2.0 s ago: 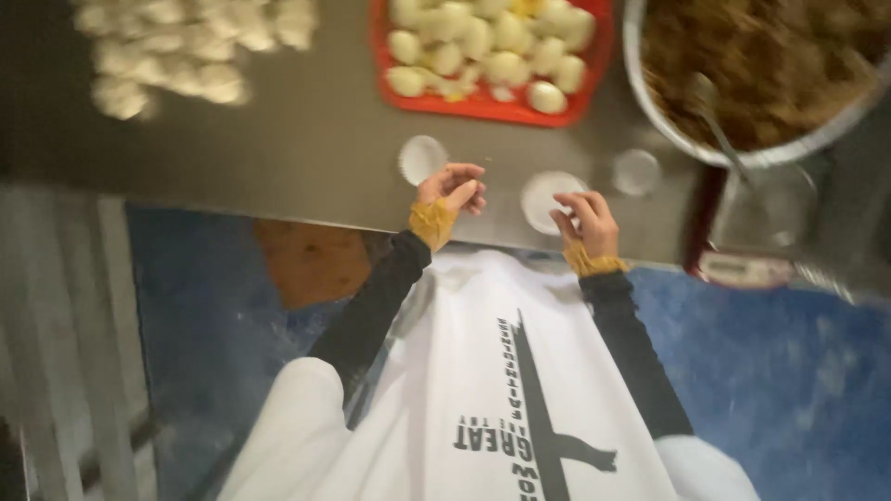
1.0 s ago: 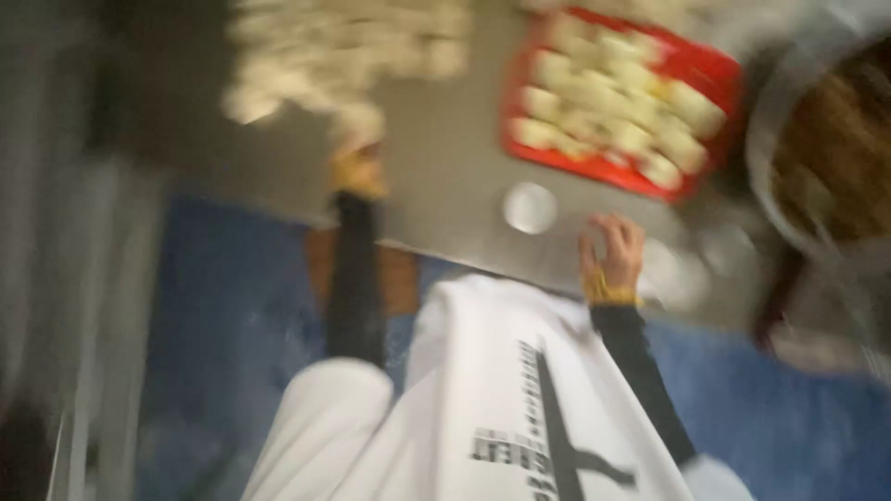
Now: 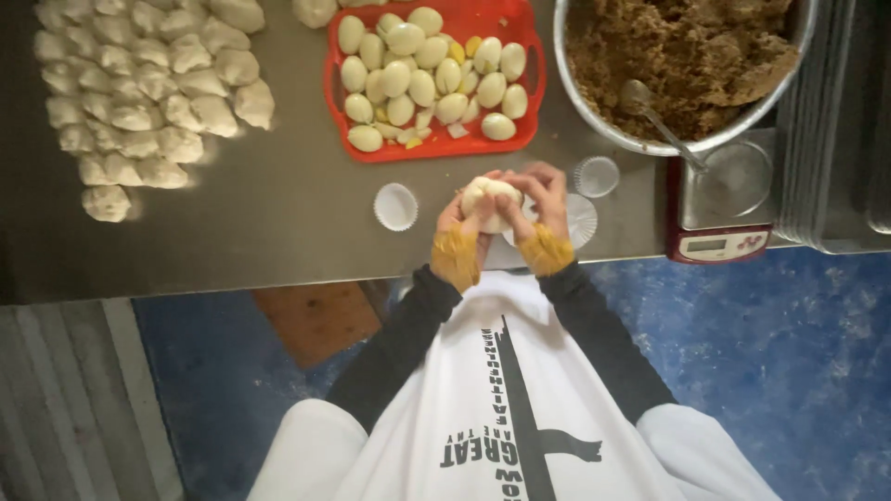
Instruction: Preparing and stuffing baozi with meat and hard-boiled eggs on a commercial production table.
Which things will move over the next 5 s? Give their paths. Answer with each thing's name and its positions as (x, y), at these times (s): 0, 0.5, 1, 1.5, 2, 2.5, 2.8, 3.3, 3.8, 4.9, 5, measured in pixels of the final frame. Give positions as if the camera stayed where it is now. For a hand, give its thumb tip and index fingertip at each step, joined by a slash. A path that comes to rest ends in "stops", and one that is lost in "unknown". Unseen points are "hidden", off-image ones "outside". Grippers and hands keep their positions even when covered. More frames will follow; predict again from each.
white dough ball (bun wrapper): (490, 200) (523, 199) (541, 182) (567, 189) (555, 204) (556, 188) (562, 195) (566, 195) (570, 194) (554, 216) (546, 220)
left hand: (489, 196)/(498, 174) (502, 187)/(527, 191) (513, 171)/(543, 171) (530, 179)/(555, 176) (526, 188)/(545, 179) (516, 182)/(535, 171) (541, 196)/(552, 181) (520, 189)/(559, 177) (539, 192)/(549, 174) (530, 215)/(543, 199) (528, 217)/(542, 200)
right hand: (502, 197)/(505, 181) (532, 139)/(523, 130) (552, 143)/(555, 112) (597, 116)/(592, 97) (559, 184)/(552, 144) (564, 183)/(568, 153) (575, 121)/(577, 111) (549, 126)/(556, 114) (558, 186)/(563, 163) (547, 198)/(548, 187) (544, 194)/(547, 186)

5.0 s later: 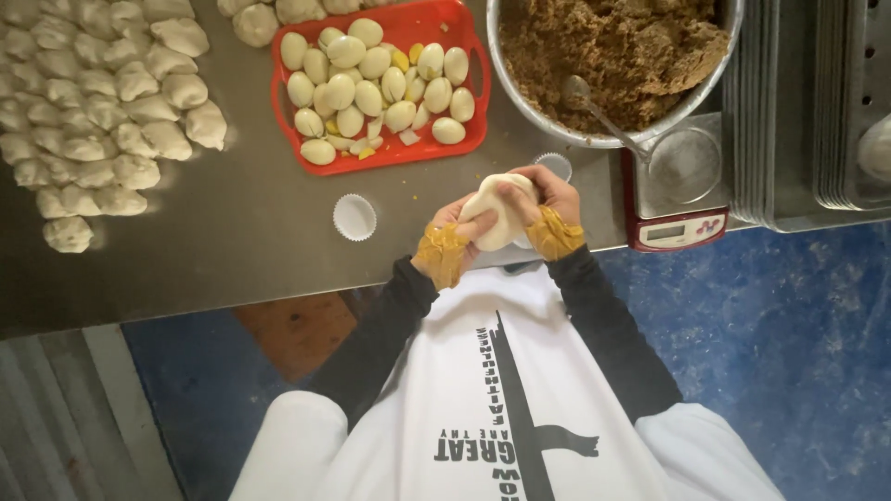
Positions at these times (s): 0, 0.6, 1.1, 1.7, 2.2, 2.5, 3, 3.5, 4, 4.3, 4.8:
white dough ball (bun wrapper): (498, 210) (462, 222) (450, 213) (450, 207) (488, 164) (492, 154) (528, 115) (507, 119) (501, 120) (499, 126) (471, 147)
metal spoon: (604, 120) (597, 110) (640, 103) (605, 116) (601, 117) (599, 106) (582, 90) (534, 127) (539, 114) (540, 132) (577, 104)
left hand: (491, 209)/(504, 191) (440, 218)/(459, 202) (448, 222)/(448, 200) (444, 216)/(446, 194) (481, 174)/(486, 150) (481, 158)/(488, 137) (488, 94)/(520, 91) (482, 120)/(498, 96) (481, 122)/(494, 93) (478, 124)/(492, 102) (464, 156)/(465, 133)
right hand: (505, 184)/(509, 176) (630, 141)/(629, 133) (660, 118)/(653, 105) (643, 139)/(623, 119) (652, 119)/(625, 112) (646, 107)/(627, 101) (630, 108)/(617, 97) (580, 167)/(562, 133) (581, 163)/(565, 122) (593, 176)/(577, 144) (617, 128)/(608, 111)

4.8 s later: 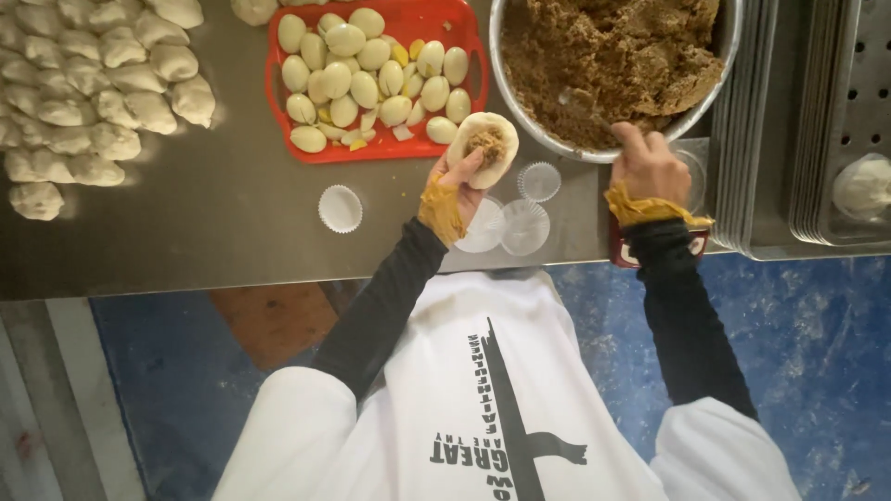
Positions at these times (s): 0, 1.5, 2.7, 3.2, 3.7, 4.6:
white dough ball (bun wrapper): (483, 149) (531, 120) (406, 236) (408, 222) (372, 243) (319, 224)
metal spoon: (596, 118) (575, 135) (591, 135) stops
hard-boiled egg slice: hidden hidden (346, 152) (346, 152) (346, 152) (325, 156)
left hand: (476, 157)/(479, 134) (520, 115)/(529, 97) (389, 231)/(405, 211) (407, 215)/(415, 200) (371, 250)/(368, 223) (328, 236)/(320, 206)
right hand: (628, 147)/(622, 128) (609, 167)/(597, 142) (432, 227)/(426, 208) (434, 212)/(432, 199) (396, 194)/(393, 188) (338, 159)/(327, 154)

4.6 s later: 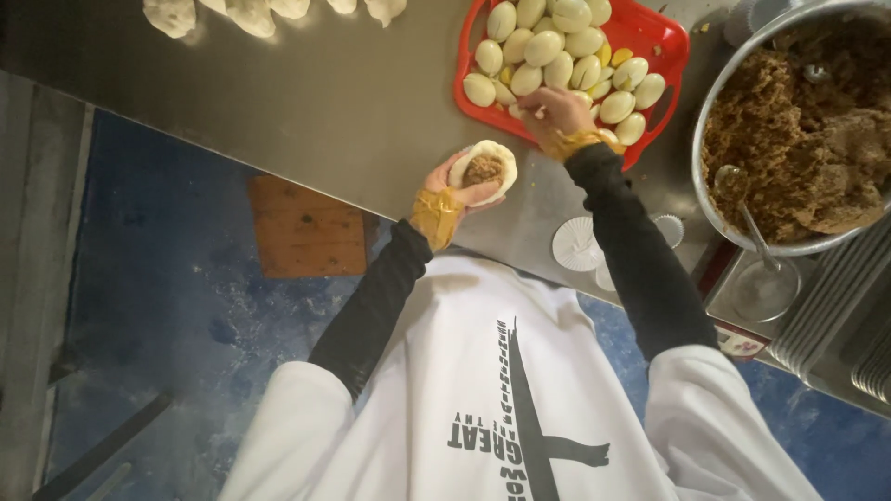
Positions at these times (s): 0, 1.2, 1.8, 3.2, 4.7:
white dough ball (bun wrapper): (483, 171) (459, 184) (507, 165) (544, 195) (551, 193)
hard-boiled egg slice: (518, 110) (461, 174) hidden hidden hidden
left hand: (491, 188)/(489, 155) (443, 173)/(459, 160) (491, 155)/(509, 141) (545, 201)/(558, 174) (555, 203)/(556, 159)
right hand: (526, 120)/(521, 109) (534, 108)/(524, 96) (517, 173)/(530, 159) (564, 200)/(573, 187) (566, 228)/(574, 215)

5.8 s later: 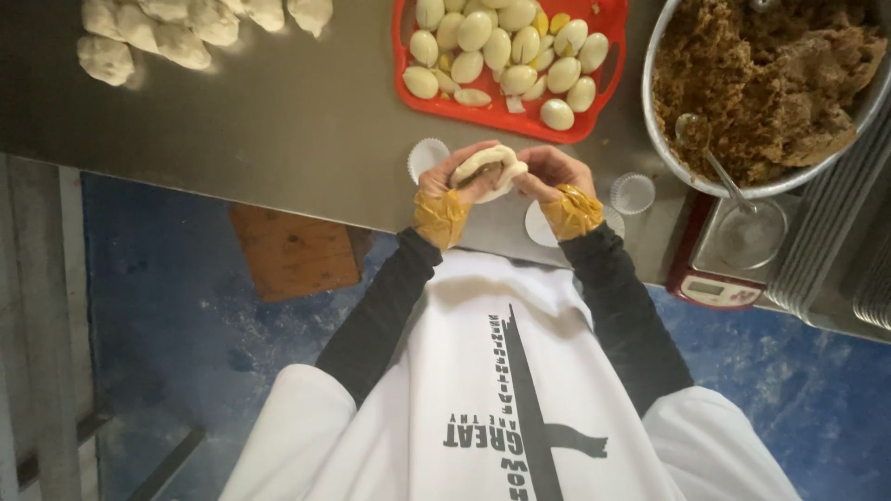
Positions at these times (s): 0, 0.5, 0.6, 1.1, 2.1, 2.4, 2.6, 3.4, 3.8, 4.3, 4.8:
white dough ball (bun wrapper): (487, 173) (496, 165) (497, 162) (501, 165) (514, 157) (509, 157) (505, 155) (521, 158) (507, 171) (509, 171) (487, 169)
left hand: (494, 175)/(495, 147) (497, 164)/(505, 138) (499, 163)/(508, 137) (492, 173)/(514, 151) (514, 156)/(520, 127) (507, 159)/(519, 130) (510, 154)/(517, 130) (499, 121)/(531, 117) (478, 111)/(526, 153) (509, 111)/(526, 148) (470, 114)/(505, 150)
right hand: (518, 178)/(521, 163) (519, 170)/(529, 147) (518, 168)/(524, 147) (511, 176)/(516, 150) (527, 178)/(541, 166) (524, 168)/(534, 153) (523, 164)/(534, 153) (548, 162)/(554, 147) (524, 183)/(532, 159) (516, 182)/(524, 173) (514, 161)/(517, 136)

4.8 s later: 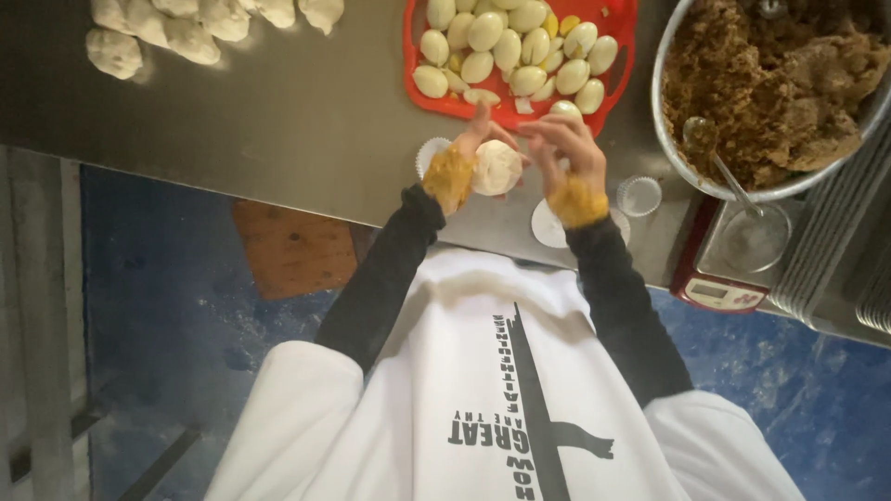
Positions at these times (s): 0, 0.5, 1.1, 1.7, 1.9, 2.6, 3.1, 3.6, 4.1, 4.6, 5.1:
white dough ball (bun wrapper): (494, 167) (497, 208) (590, 217) (574, 184) (576, 188) outside hidden hidden hidden hidden hidden
white dough ball: (192, 40) (192, 40) (192, 40) (192, 40) (192, 40) (192, 40) (192, 40) (192, 40) (202, 15) (180, 61) (294, 139)
white fluted paper liner: hidden hidden hidden (561, 184) (568, 187) outside hidden hidden hidden hidden hidden
translucent fluted paper liner: hidden hidden hidden (519, 168) (519, 168) (519, 168) (519, 168) (519, 168) (519, 168) (519, 168) (538, 128)
left hand: (478, 112)/(513, 148) (383, 191)/(413, 194) (431, 171)/(455, 179) (542, 159)/(555, 144) (572, 168)/(578, 140) (532, 157)/(545, 151) (431, 164)/(448, 164) (311, 125)/(319, 124) (192, 42)/(205, 49) (185, 72)/(178, 65) (310, 147)/(304, 129)
right hand: (522, 160)/(525, 133) (522, 202)/(508, 189) (593, 228)/(600, 207) (594, 190)/(594, 169) (594, 194)/(587, 174) (732, 291)/(744, 270) (656, 242)/(662, 226) (552, 225)/(553, 213) (517, 225)/(516, 207) (458, 97)/(465, 88) (448, 101)/(457, 86)

